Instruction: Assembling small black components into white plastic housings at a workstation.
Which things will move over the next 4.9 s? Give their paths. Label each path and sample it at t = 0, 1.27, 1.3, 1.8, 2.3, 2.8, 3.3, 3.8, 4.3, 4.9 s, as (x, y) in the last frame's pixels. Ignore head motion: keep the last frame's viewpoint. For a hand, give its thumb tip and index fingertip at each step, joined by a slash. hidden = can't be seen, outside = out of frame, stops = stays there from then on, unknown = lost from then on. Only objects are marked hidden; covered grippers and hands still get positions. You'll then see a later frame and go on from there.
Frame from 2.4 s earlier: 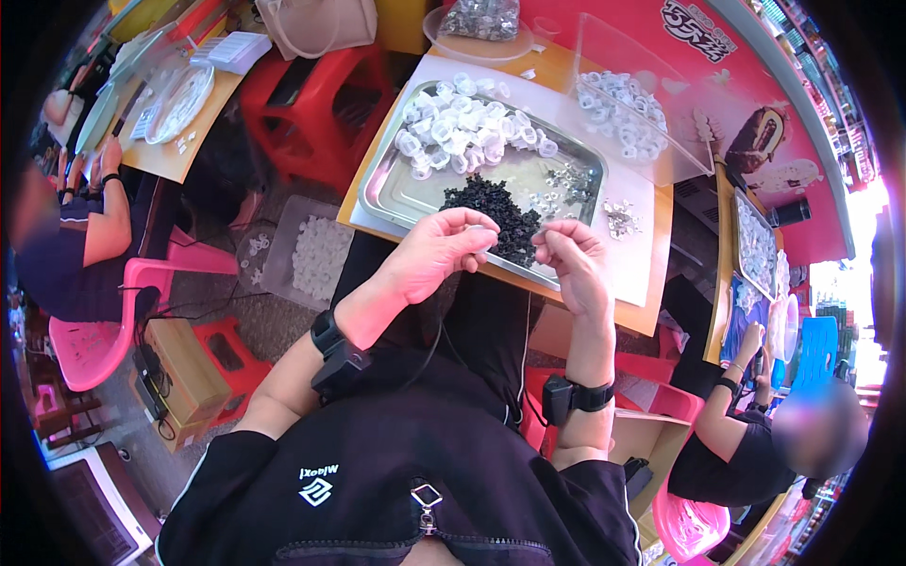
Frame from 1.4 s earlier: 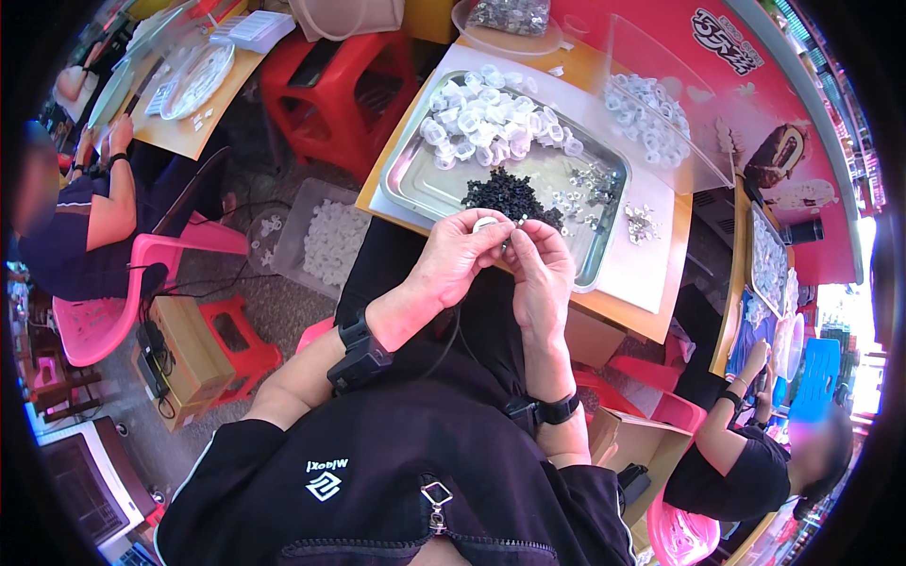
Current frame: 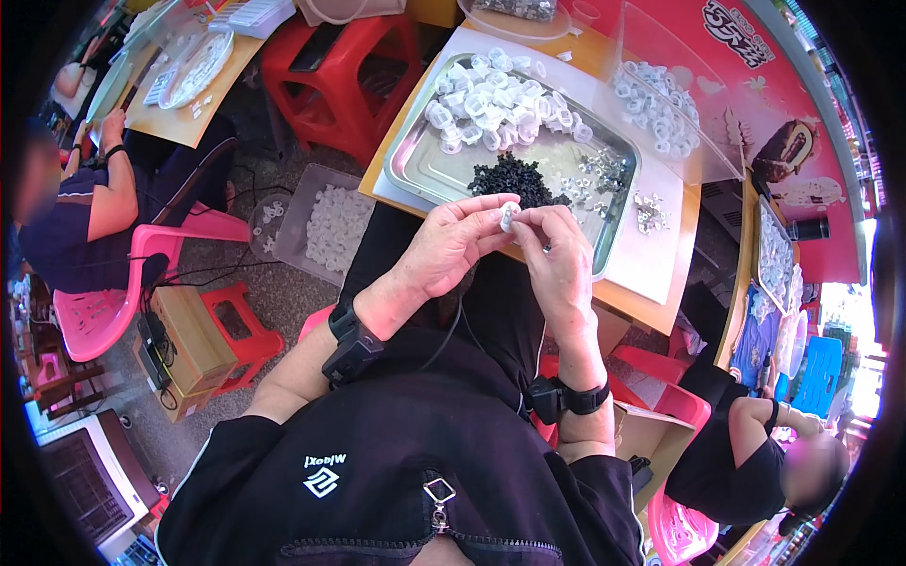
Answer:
white plastic housing: (510, 215) (503, 230) (502, 230) (504, 241) (507, 243) (498, 241) (490, 240) (498, 242) (516, 236) (515, 241)
small black component: hidden hidden hidden hidden hidden hidden hidden (586, 224) (554, 229) (537, 232)
left hand: (497, 207)/(513, 199) (493, 217)/(508, 217) (494, 218)/(508, 218) (496, 228)/(509, 226) (493, 228)/(512, 225) (486, 236)/(505, 231) (477, 227)/(497, 222) (480, 226)/(502, 221) (496, 222)/(517, 217) (497, 222)/(515, 222)
right hand: (518, 226)/(520, 217) (505, 247)/(510, 237) (505, 248)/(509, 238) (505, 258)/(507, 237) (508, 257)/(513, 238) (496, 265)/(496, 245) (582, 247)/(585, 242) (585, 231)/(582, 224) (567, 230)/(557, 223) (543, 235)/(542, 228)

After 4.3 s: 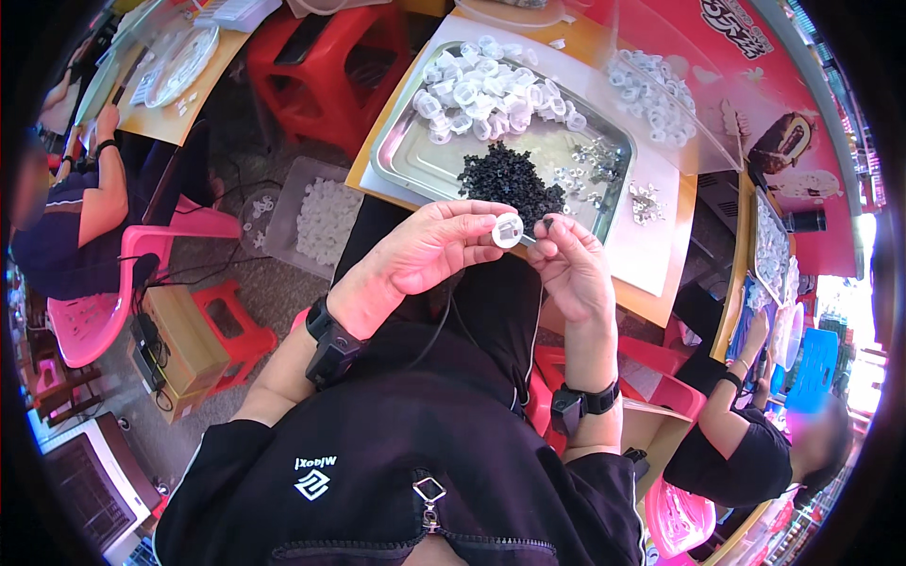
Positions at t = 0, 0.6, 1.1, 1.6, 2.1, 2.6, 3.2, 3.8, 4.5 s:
white plastic housing: (507, 229) (506, 234) (503, 242) (501, 247) (500, 251) (497, 257) (500, 262) (503, 250) (507, 237)
small black component: (546, 222) (528, 226) (508, 232) (506, 236) (507, 240) (503, 246) (506, 251) (505, 244) hidden
left hand: (486, 215)/(507, 210) (486, 215)/(505, 215) (485, 220)/(508, 224) (484, 226)/(507, 230) (486, 231)/(505, 235) (490, 235)/(501, 242) (493, 239)/(502, 250) (494, 237)/(509, 238) (490, 245)/(497, 230)
right hand: (559, 223)/(549, 215) (535, 228)/(533, 221) (514, 240)/(516, 228) (514, 246)/(521, 237) (515, 247)/(520, 238) (513, 252)/(518, 243) (515, 256)/(518, 250) (507, 249)/(512, 239) (508, 244)/(515, 242)

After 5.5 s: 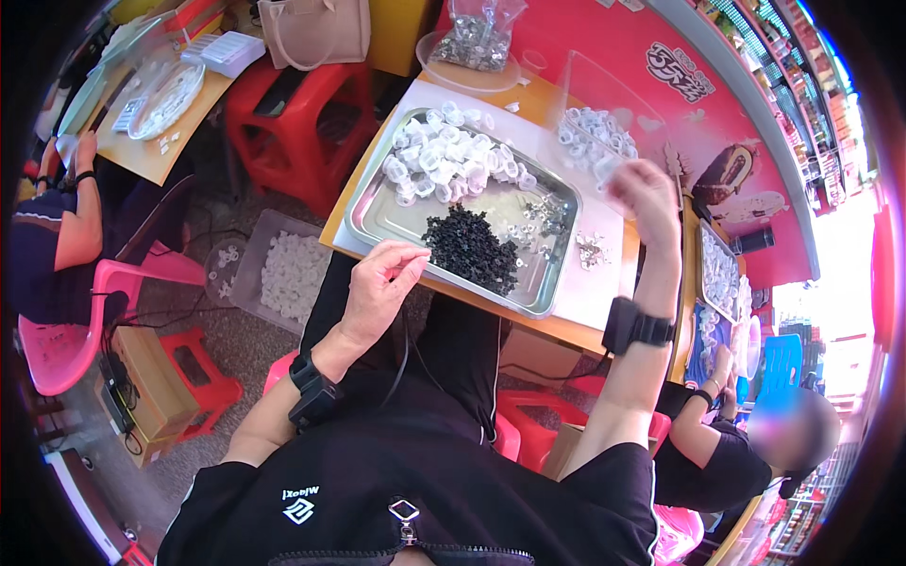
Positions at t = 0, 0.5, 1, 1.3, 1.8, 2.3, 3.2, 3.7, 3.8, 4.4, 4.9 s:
white plastic housing: hidden (529, 180) (519, 213) (478, 249) (444, 260) (441, 266) (450, 274) (456, 274) (454, 275) (453, 281) (451, 285)
small metal clip: hidden hidden hidden hidden hidden hidden (520, 251) (474, 275) (464, 277) hidden hidden
left hand: (419, 262)/(425, 253) (414, 263)/(419, 258) (435, 259)/(442, 253) (449, 251)/(464, 234) (425, 252)/(441, 245) (426, 258)/(439, 251) (432, 265)/(445, 258) (438, 265)/(450, 258) (436, 266)/(447, 259) (435, 267)/(447, 268) (444, 273)/(451, 274)
right hand: (615, 168)/(609, 165) (532, 180)/(532, 172) (522, 217)/(524, 213) (485, 253)/(486, 249) (515, 259)/(516, 258) (521, 266)/(520, 257) (536, 254)/(530, 246) (483, 281)/(483, 270) (472, 285)/(473, 274) (460, 299)/(461, 286) (458, 300)/(457, 291)

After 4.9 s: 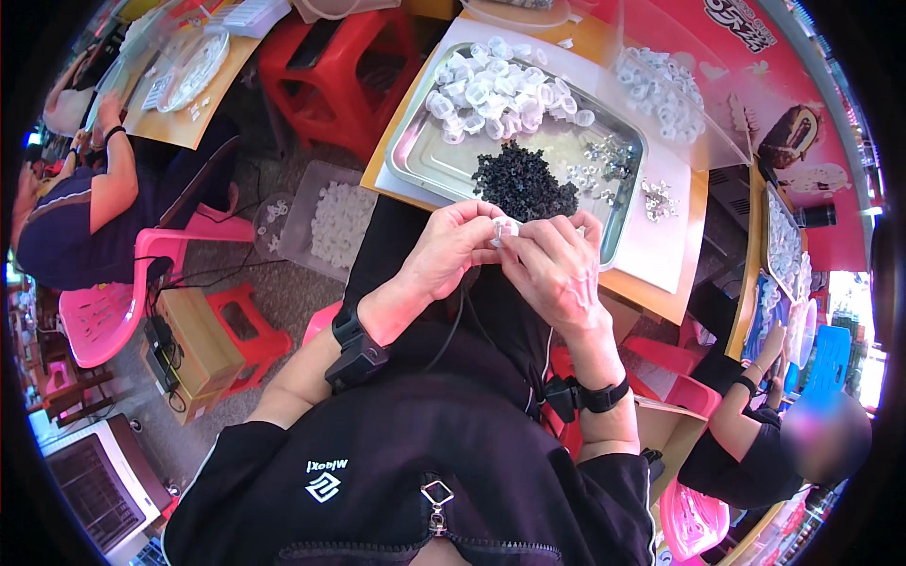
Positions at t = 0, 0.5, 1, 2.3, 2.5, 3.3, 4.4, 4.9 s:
white plastic housing: (504, 229) (506, 231) (511, 237) (516, 247) (510, 240) (517, 232) (513, 236) (510, 244)
small black component: hidden hidden hidden hidden hidden (591, 216) (522, 232) (514, 236)
left hand: (496, 217)/(504, 218) (501, 222)/(508, 221) (507, 233)/(515, 233) (499, 235)/(515, 235) (491, 226)/(510, 228) (495, 218)/(515, 217) (498, 213)/(514, 224) (497, 218)/(513, 233)
right hand: (511, 247)/(510, 237) (509, 247)/(511, 240) (517, 258)/(513, 239) (573, 229)/(575, 219) (594, 224)/(591, 220) (593, 221)/(596, 208) (534, 239)/(538, 226) (529, 242)/(531, 237)

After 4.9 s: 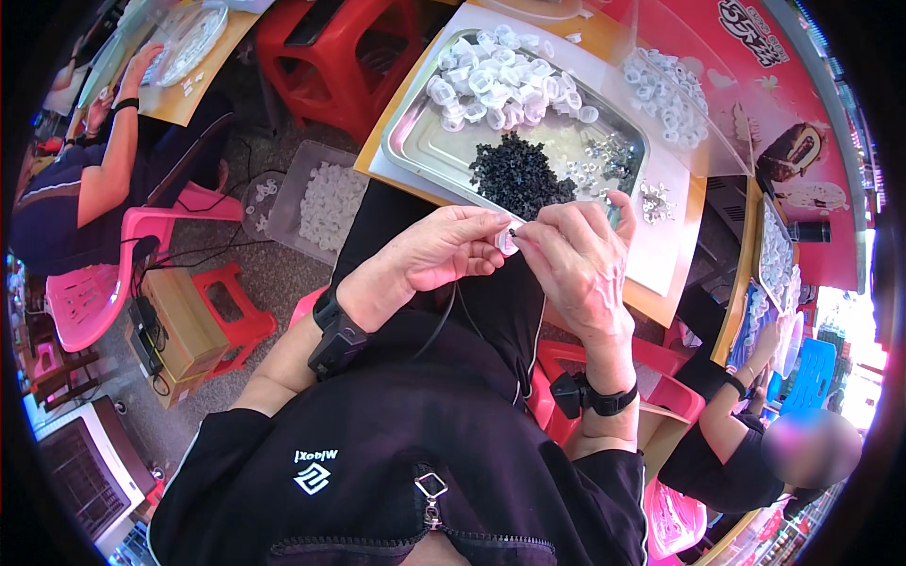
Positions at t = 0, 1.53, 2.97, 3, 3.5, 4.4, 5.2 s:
white plastic housing: (507, 239) (527, 233) (493, 240) (493, 241) (509, 225) (520, 217) hidden
left hand: (495, 211)/(510, 227) (515, 235)/(521, 226) (489, 195)/(504, 233) (488, 195)/(503, 232) (494, 197)/(506, 220) (502, 229)/(507, 213) (476, 202)/(483, 193)
right hand: (528, 239)/(531, 234) (527, 238)/(534, 239) (503, 243)/(506, 235) (503, 243)/(505, 234) (518, 229)/(525, 220) (521, 227)/(531, 226) (591, 117)/(598, 116)

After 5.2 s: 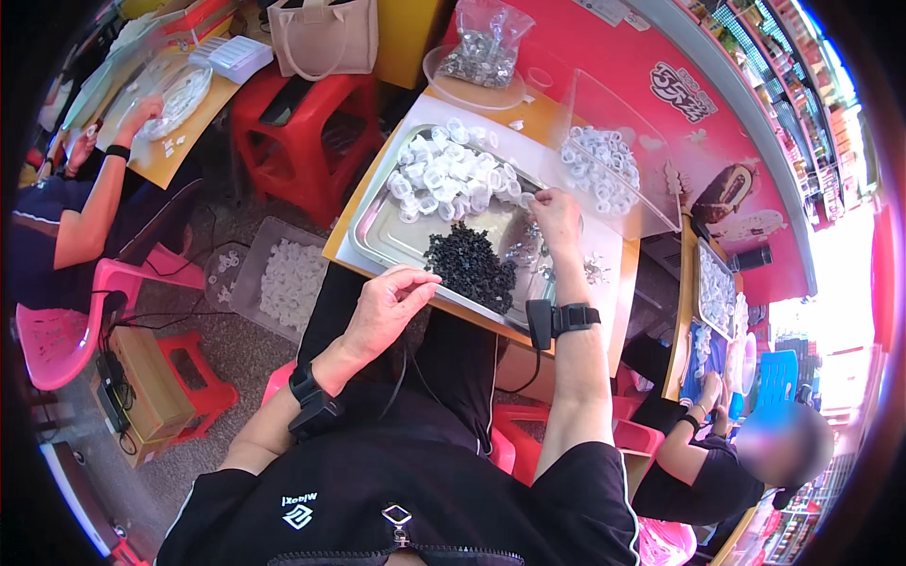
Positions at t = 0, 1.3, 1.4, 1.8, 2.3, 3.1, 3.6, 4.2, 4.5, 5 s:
white plastic housing: (528, 200) (458, 312) (457, 315) (451, 311) (461, 298) (457, 295) (454, 299) (455, 313) (460, 309) (466, 310)
small metal clip: hidden hidden hidden (541, 265) (523, 266) (461, 300) hidden hidden hidden hidden
left hand: (429, 286)/(435, 277) (449, 300)/(461, 296) (450, 304)/(463, 300) (443, 299)/(457, 297) (446, 283)/(463, 284) (443, 288)/(456, 282) (448, 290)/(454, 288) (451, 303)/(455, 300) (452, 307)/(464, 299) (453, 306)/(467, 304)
right hand: (528, 198)/(535, 195) (556, 272)/(560, 269) (543, 272)/(548, 268) (551, 265)/(546, 266) (529, 277)/(523, 267) (467, 311)/(466, 300) (459, 318)/(462, 308) (456, 324)/(458, 312) (465, 326)/(466, 316) (468, 331)/(470, 317)

